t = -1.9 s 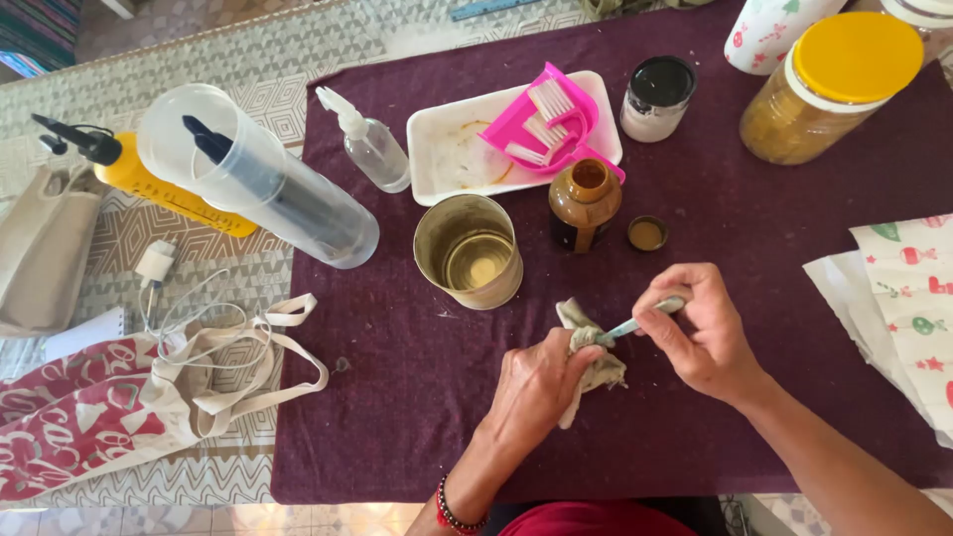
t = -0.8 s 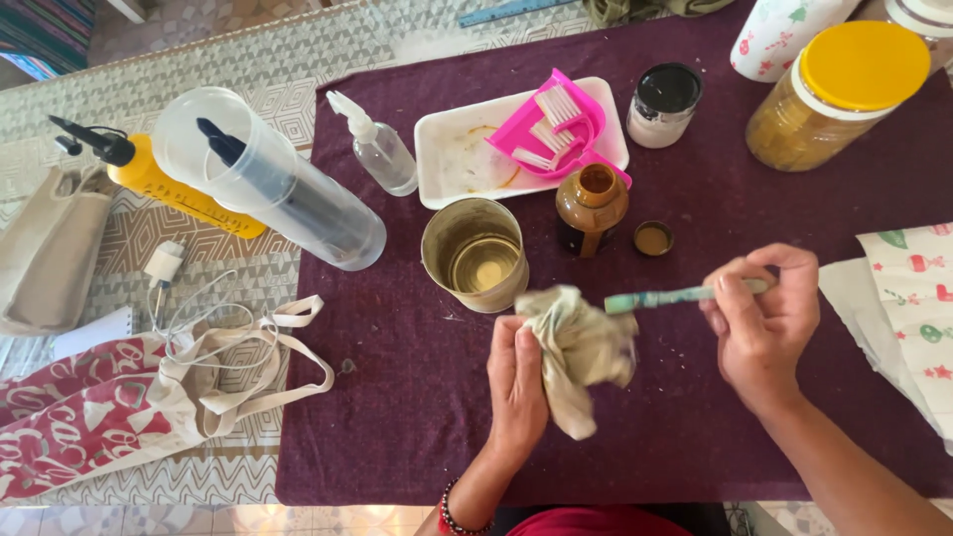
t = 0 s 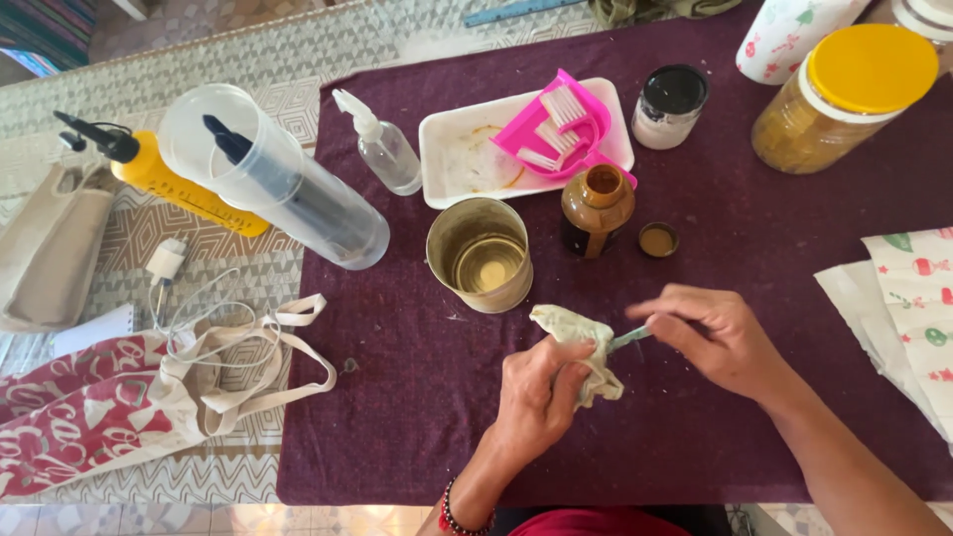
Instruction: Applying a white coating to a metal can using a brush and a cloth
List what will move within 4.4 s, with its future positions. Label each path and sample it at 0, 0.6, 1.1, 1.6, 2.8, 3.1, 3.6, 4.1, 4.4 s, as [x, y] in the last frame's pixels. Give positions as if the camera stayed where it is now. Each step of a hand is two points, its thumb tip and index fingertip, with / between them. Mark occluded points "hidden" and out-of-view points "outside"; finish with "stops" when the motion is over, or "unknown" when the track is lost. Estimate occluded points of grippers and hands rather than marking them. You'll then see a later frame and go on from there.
teal paintbrush: [643, 332] [651, 344] [683, 280] [683, 203] [683, 33] [706, 38] [736, 230] [650, 271] [659, 272]
stained beige cloth: [584, 348] [579, 346] [561, 338] [607, 333] [550, 321] [543, 322] [551, 357] [548, 330] [545, 336]
small jar of white coating: [666, 118] [666, 118] [666, 118] [666, 118] [662, 111] [670, 130] [669, 301] [613, 313] [608, 317]
black jar lid with white-crusted inside: [676, 89] [676, 89] [676, 89] [676, 89] [669, 89] [680, 102] [685, 286] [621, 309] [614, 312]
left hand: [581, 360]/[588, 353] [588, 357]/[588, 352] [558, 348]/[558, 341] [612, 356]/[603, 364] [581, 329]/[596, 296] [573, 353]/[594, 322] [588, 368]/[600, 363] [568, 359]/[589, 342] [583, 365]/[576, 329]
right hand: [649, 325]/[626, 313] [654, 347]/[670, 354] [699, 283]/[723, 313] [646, 270]/[698, 246] [642, 120]/[694, 88] [648, 126]/[713, 94] [660, 307]/[729, 275] [608, 339]/[656, 285] [596, 342]/[655, 302]

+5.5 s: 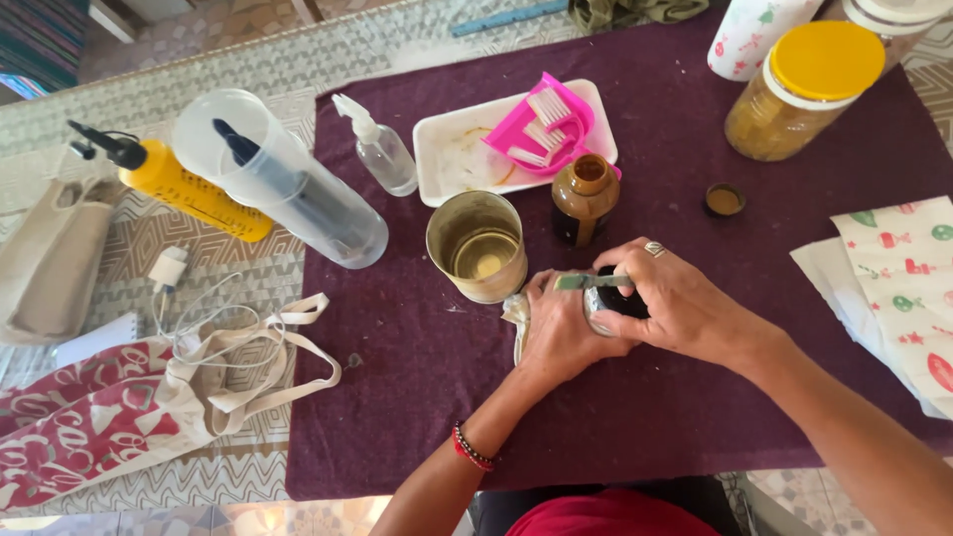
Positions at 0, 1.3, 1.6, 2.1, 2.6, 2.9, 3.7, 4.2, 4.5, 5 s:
teal paintbrush: [608, 280] [805, 187] [762, 227] [708, 249] [698, 266] [647, 293] [653, 279] [679, 249] [681, 247] [689, 244]
stained beige cloth: [518, 317] [518, 317] [518, 317] [518, 317] [518, 317] [518, 317] [518, 317] [518, 317] [518, 317] [556, 296]
small jar of white coating: [610, 304] [611, 289] [611, 279] stops
black jar lid with white-crusted inside: [622, 292] [691, 234] [690, 257] [683, 265] stops
left hand: [641, 342]/[605, 283] [632, 321]/[588, 254] [618, 313]/[562, 243] [609, 314]/[569, 253] [619, 364]/[581, 301] [559, 360]/[569, 322] [561, 358]/[572, 310] [559, 360]/[571, 312] [560, 358]/[570, 312] [572, 349]/[567, 330]
right hand: [593, 320]/[625, 290] [691, 265]/[764, 234] [682, 287]/[744, 257] [735, 262]/[723, 286] [749, 263]/[726, 287] [656, 317]/[657, 301] [669, 294]/[670, 281] [727, 232]/[707, 229] [722, 228]/[707, 230] [724, 227]/[714, 234]

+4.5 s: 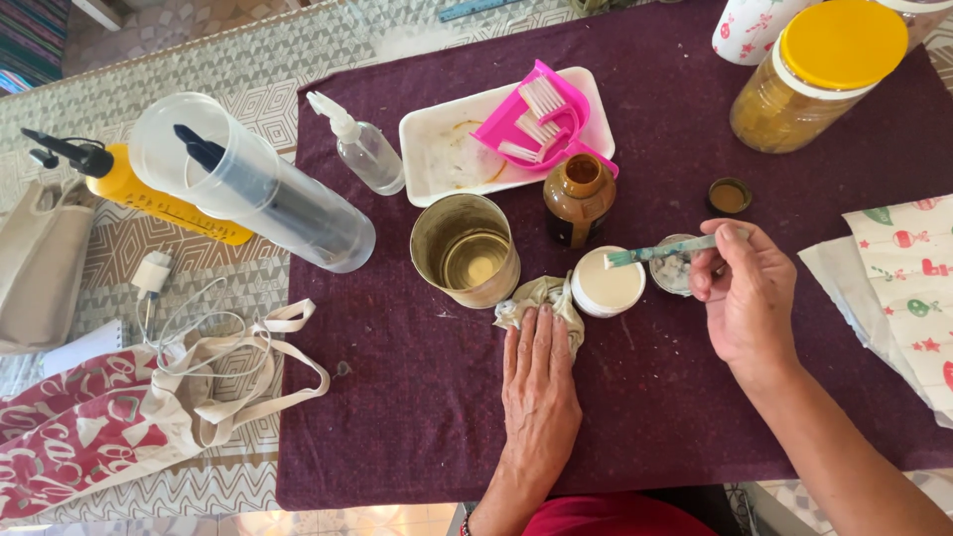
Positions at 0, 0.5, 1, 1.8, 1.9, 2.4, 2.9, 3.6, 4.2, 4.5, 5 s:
teal paintbrush: [677, 249] [685, 245] [677, 250] [571, 323] [557, 326] [523, 333] [517, 329] [504, 340] [556, 296] [511, 335] [536, 313]
stained beige cloth: [539, 305] [543, 312] [539, 321] [531, 327] stops
left hand: [550, 367]/[560, 319] [563, 357]/[558, 338] [541, 375]/[550, 372] [519, 381]/[522, 369] [519, 388]/[525, 376] stops
right hand: [721, 229]/[704, 231] [723, 227]/[713, 234] [727, 221]/[721, 252] [594, 369]/[598, 334] [578, 371]/[581, 341] [540, 368]/[537, 341] [544, 361]/[532, 335] [534, 375]/[522, 352] [578, 329]/[570, 303] [536, 371]/[530, 346] [559, 343]/[552, 317]

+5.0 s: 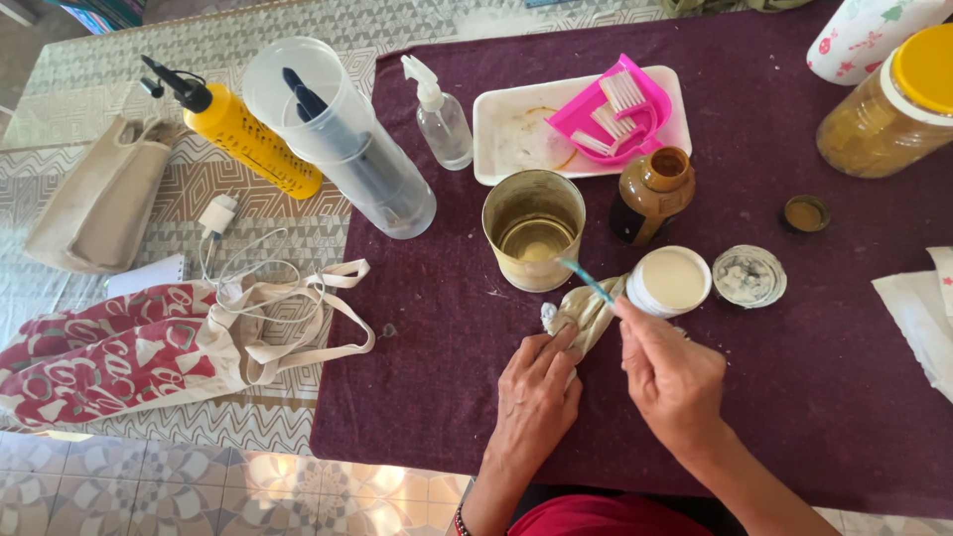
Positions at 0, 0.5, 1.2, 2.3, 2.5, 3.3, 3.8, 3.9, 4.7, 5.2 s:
teal paintbrush: [603, 295] [605, 298] [622, 293] [595, 309] [566, 321] [536, 321] [608, 305] [598, 313] [614, 301] [530, 323]
left hand: [567, 371]/[579, 354] [568, 372]/[581, 353] [567, 372]/[580, 355] [568, 370]/[583, 353] [570, 366]/[579, 358] [567, 368]/[567, 379] [564, 374]/[577, 353] [562, 371]/[575, 353] [561, 370]/[578, 353] [571, 368]/[576, 343]
right hand: [622, 328]/[620, 300] [619, 334]/[621, 307] [638, 323]/[634, 298] [609, 332]/[599, 307] [593, 344]/[574, 318] [546, 358]/[543, 338] [618, 337]/[603, 320] [607, 342]/[588, 326] [623, 337]/[606, 319] [536, 372]/[526, 341]

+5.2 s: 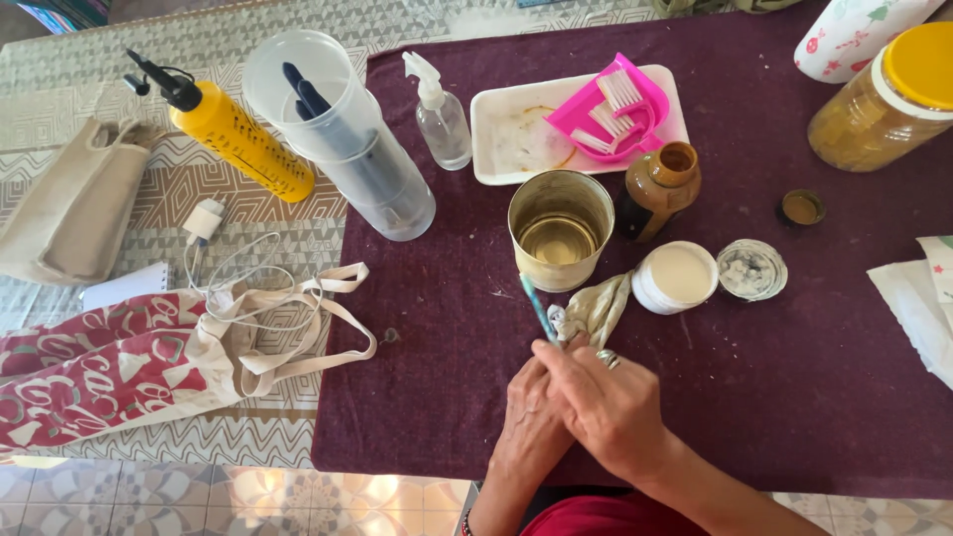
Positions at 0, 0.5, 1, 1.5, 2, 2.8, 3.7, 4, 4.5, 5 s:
teal paintbrush: [545, 323] [639, 294] [562, 317] [628, 299] [580, 314] [573, 314] [615, 318] [609, 335] [628, 333] [616, 283]
open metal can: [560, 229] [560, 229] [560, 229] [560, 229] [560, 229] [560, 229] [566, 233] [560, 233] [537, 227] [512, 228]
left hand: [582, 368]/[586, 343] [579, 373]/[595, 355] [589, 369]/[587, 334] [579, 375]/[596, 352] [584, 370]/[590, 359] [585, 367]/[592, 349] [552, 169]/[615, 116] [571, 144]/[629, 108] [483, 163]/[527, 111] [440, 207]/[437, 150]
right hand: [553, 374]/[542, 342] [653, 333]/[635, 316] [573, 369]/[559, 340] [632, 341]/[622, 323] [589, 351]/[577, 330] [587, 345]/[573, 328] [634, 353]/[617, 339] [629, 372]/[610, 360] [636, 360]/[640, 326] [633, 319]/[626, 283]

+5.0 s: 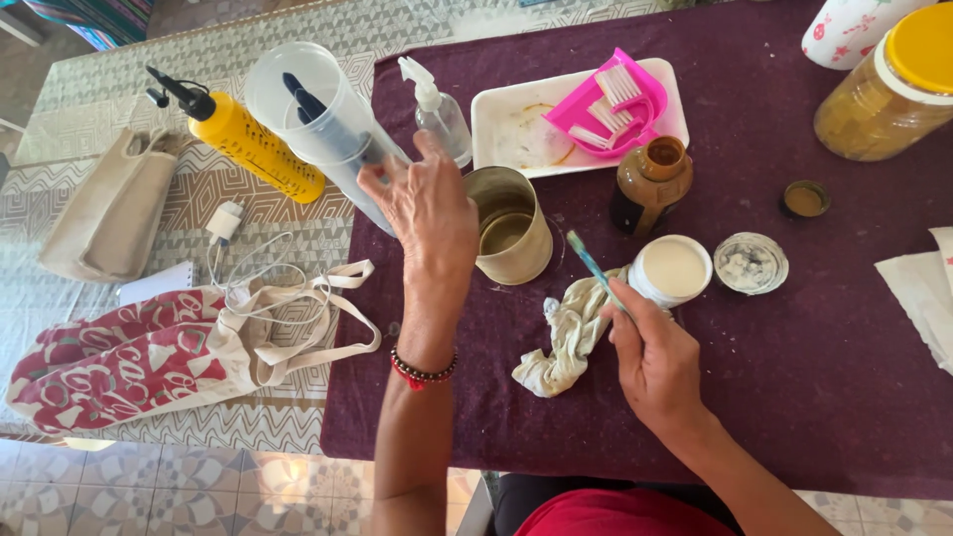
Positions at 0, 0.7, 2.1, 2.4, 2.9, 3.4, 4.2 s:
teal paintbrush: [602, 280] [520, 321] [742, 285] [710, 283] [756, 273] [753, 272] [570, 280]
left hand: [434, 208]/[430, 152] [432, 203]/[436, 156] [465, 192]/[428, 165] [478, 190]/[461, 168] [472, 195]/[457, 171] [466, 194]/[458, 169] [444, 198]/[451, 172]
right hand: [618, 315]/[611, 280] [541, 355]/[522, 331] [770, 296]/[762, 285] [723, 295]/[720, 279] [809, 269]/[791, 269] [810, 270]/[795, 271] [589, 326]/[584, 295]

